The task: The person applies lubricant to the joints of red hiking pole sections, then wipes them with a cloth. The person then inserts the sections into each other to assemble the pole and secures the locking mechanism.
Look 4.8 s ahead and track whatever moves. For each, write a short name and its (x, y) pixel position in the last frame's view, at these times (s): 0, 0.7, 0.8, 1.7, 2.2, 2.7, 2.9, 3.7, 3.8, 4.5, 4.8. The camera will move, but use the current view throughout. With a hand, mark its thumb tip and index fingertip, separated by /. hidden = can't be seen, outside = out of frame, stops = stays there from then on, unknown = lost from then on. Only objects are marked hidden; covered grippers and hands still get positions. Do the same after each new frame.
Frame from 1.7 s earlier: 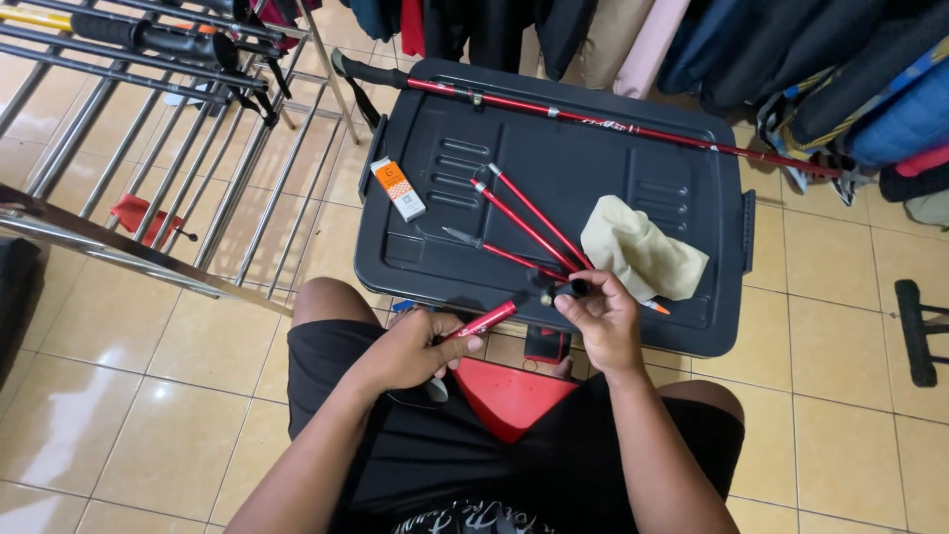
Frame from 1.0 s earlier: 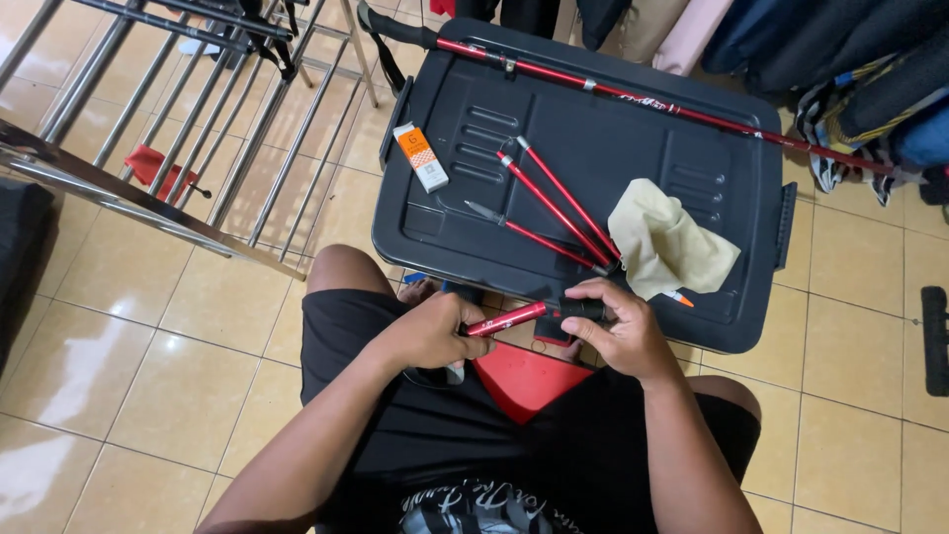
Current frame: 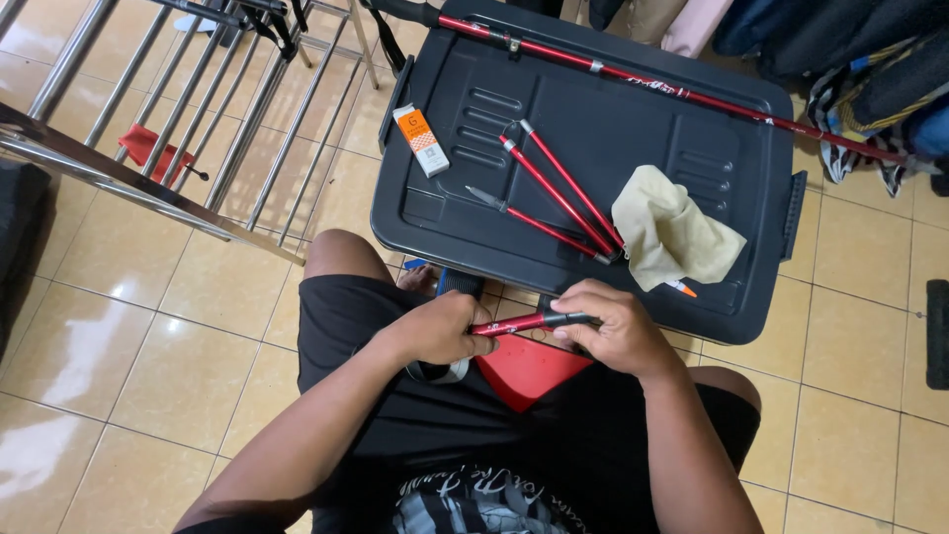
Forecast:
short red pole section with black grip: (477, 329) (473, 334) (471, 335) (457, 336) (458, 333) (479, 296) (482, 286) (474, 278) (473, 278) (476, 274) (478, 264)
left hand: (489, 343)/(473, 350) (483, 356)/(475, 362) (485, 355)/(476, 362) (480, 347)/(452, 357) (482, 341)/(462, 350) (439, 229)/(434, 239) (404, 219)/(408, 243) (398, 212)/(398, 233) (395, 212)/(398, 232) (398, 193)/(396, 221) (413, 193)/(388, 187)
right hand: (550, 334)/(549, 317) (538, 341)/(539, 319) (538, 342)/(539, 319) (527, 339)/(516, 321) (527, 331)/(520, 325) (567, 294)/(560, 293) (575, 287)/(565, 290) (554, 295)/(548, 291) (555, 296)/(547, 293) (563, 295)/(553, 304) (565, 286)/(552, 288)

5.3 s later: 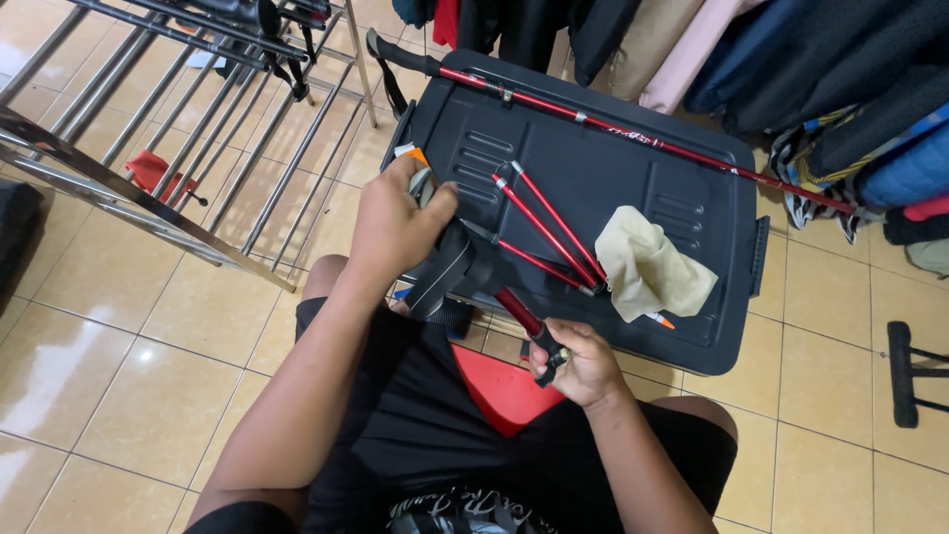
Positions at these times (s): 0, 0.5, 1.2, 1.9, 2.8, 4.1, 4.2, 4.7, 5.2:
short red pole section with black grip: (488, 277) (486, 281) (469, 285) (493, 308) (512, 310) outside outside outside (9, 49)
left hand: (453, 194)/(435, 194) (459, 191)/(445, 186) (403, 225)/(401, 241) (435, 281)/(423, 296) (490, 341)/(479, 311) (72, 50)/(11, 54) (71, 53)/(6, 54) (72, 35)/outside (114, 11)/(136, 52)
right hand: (549, 324)/(538, 333) (540, 330)/(519, 341) (529, 354)/(550, 300) (567, 325)/(571, 307) (613, 305)/(618, 287) unknown

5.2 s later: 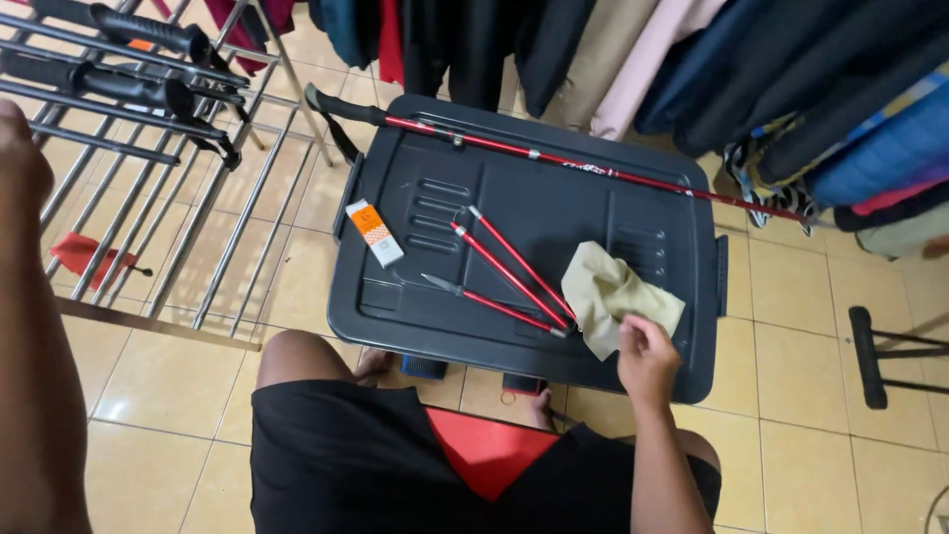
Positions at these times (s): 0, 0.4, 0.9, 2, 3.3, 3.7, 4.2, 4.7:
folded red corded pole sections: (510, 279) (508, 277) (501, 287) (484, 290) (511, 266) (503, 290) (500, 295) (495, 324)
pale beige cloth: (617, 298) (617, 298) (617, 298) (619, 295) (515, 337) (517, 344) (498, 351) (485, 332)
left hand: (14, 101)/(46, 138) (76, 143)/(13, 153) (477, 315)/(473, 320) (517, 292)/(510, 288) (526, 301)/(522, 288) (527, 306)/(527, 284) (529, 299)/(526, 281) (517, 330)/(509, 319)
right hand: (624, 325)/(625, 319) (540, 311)/(543, 297) (507, 337)/(522, 282) (627, 303)/(633, 292) (553, 341)/(558, 329) (560, 312)/(558, 316) (514, 327)/(518, 329) (509, 328)/(516, 332)

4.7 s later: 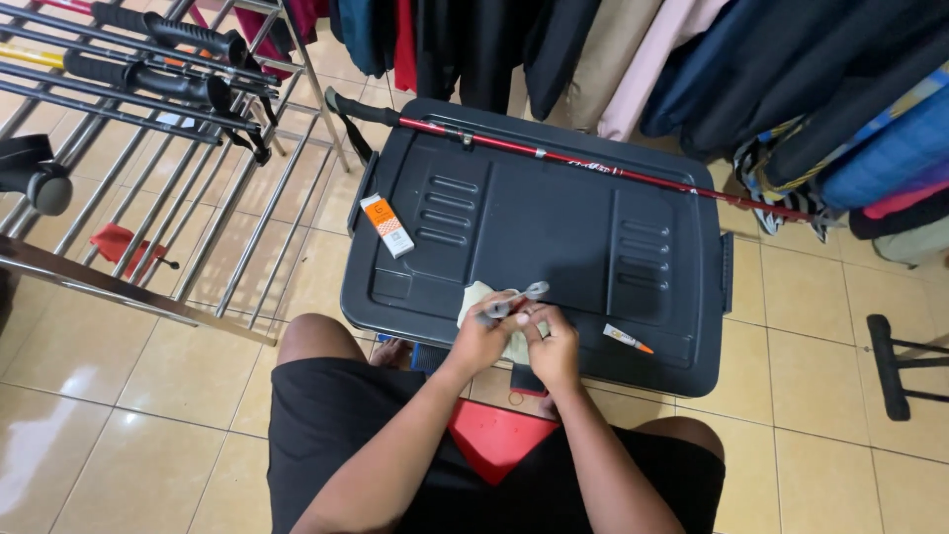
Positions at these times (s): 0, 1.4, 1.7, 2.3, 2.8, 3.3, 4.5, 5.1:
folded red corded pole sections: (506, 309) (503, 305) (517, 353) (506, 357) (514, 355) (512, 360) (503, 341) (509, 340)
pale beige cloth: (497, 319) (496, 346) (539, 320) (520, 329) (520, 329) (522, 328) (512, 338) (510, 331)
left hand: (527, 317)/(520, 307) (503, 323)/(503, 354) (523, 360)/(530, 388) (517, 363)/(515, 395) (524, 366)/(520, 383) (525, 368)/(524, 387) (516, 378)/(521, 371) (521, 379)/(520, 371)
right hand: (520, 316)/(527, 320) (517, 327)/(529, 321) (577, 285)/(591, 286) (555, 312)/(570, 321) (567, 303)/(582, 312) (577, 289)/(590, 302) (544, 316)/(561, 310) (554, 307)/(573, 306)

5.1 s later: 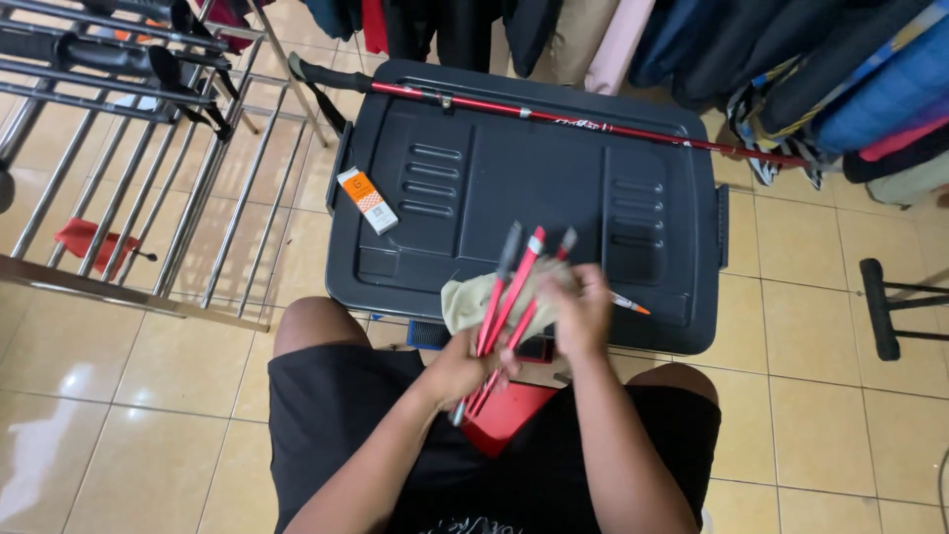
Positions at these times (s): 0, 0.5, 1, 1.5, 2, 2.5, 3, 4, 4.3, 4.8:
folded red corded pole sections: (501, 313) (500, 305) (503, 288) (498, 285) (492, 260) (529, 308) (512, 293) (509, 284) (510, 279) (509, 288)
pale beige cloth: (503, 304) (499, 312) (504, 318) (503, 313) (500, 309) (531, 294) (507, 308) (501, 320) (518, 322) (490, 303)
left hand: (515, 352)/(515, 344) (516, 342)/(514, 334) (510, 344)/(507, 342) (504, 333)/(502, 333) (503, 350)/(495, 314) (511, 399)/(511, 369) (498, 407)/(499, 376) (503, 374)/(501, 354) (504, 372)/(497, 354) (524, 351)/(524, 354)
right hand: (546, 276)/(566, 274) (505, 301)/(529, 295) (504, 316)/(528, 302) (486, 325)/(506, 316) (500, 314)/(522, 304) (569, 266)/(589, 263) (537, 287)/(555, 278) (527, 298)/(540, 293) (544, 293)/(555, 288) (522, 293)/(541, 290)

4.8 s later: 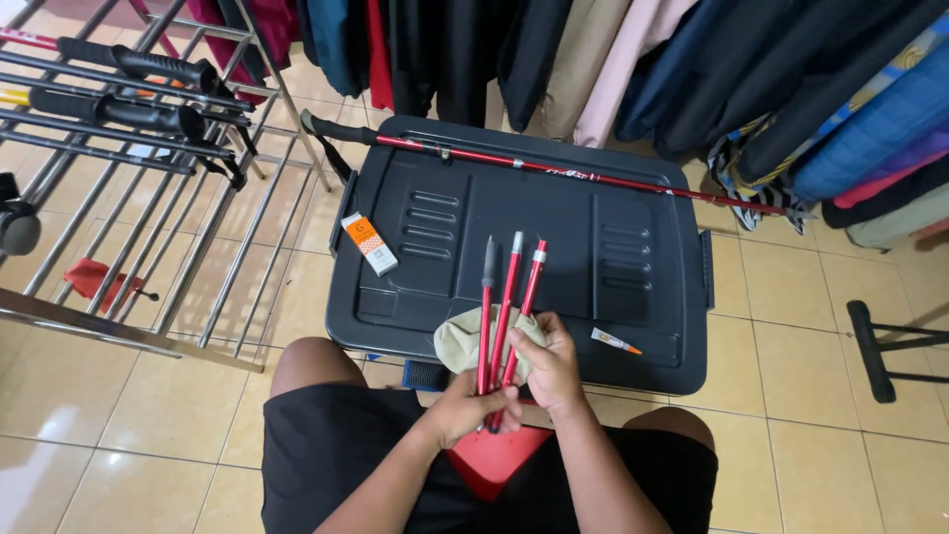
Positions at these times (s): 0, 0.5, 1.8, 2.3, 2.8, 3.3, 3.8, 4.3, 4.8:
folded red corded pole sections: (503, 326) (520, 338) (515, 345) (518, 341) (497, 307) (479, 300) (485, 298) (489, 304) (473, 299)
pale beige cloth: (485, 341) (520, 322) (515, 327) (529, 320) (502, 334) (496, 343) (501, 350) (492, 365) (498, 348)
left hand: (518, 389)/(518, 392) (511, 392)/(508, 403) (504, 384)/(509, 400) (501, 375)/(499, 399) (501, 382)/(496, 376) (494, 370)/(490, 368) (492, 371)/(486, 369) (488, 363)/(485, 373) (500, 380)/(489, 369)
right hand: (516, 332)/(534, 329) (566, 301)/(583, 301) (557, 315)/(565, 309) (578, 303)/(588, 299) (510, 336)/(528, 333) (492, 356)/(502, 346) (486, 361)/(504, 355) (489, 362)/(513, 355) (486, 354)/(503, 348)

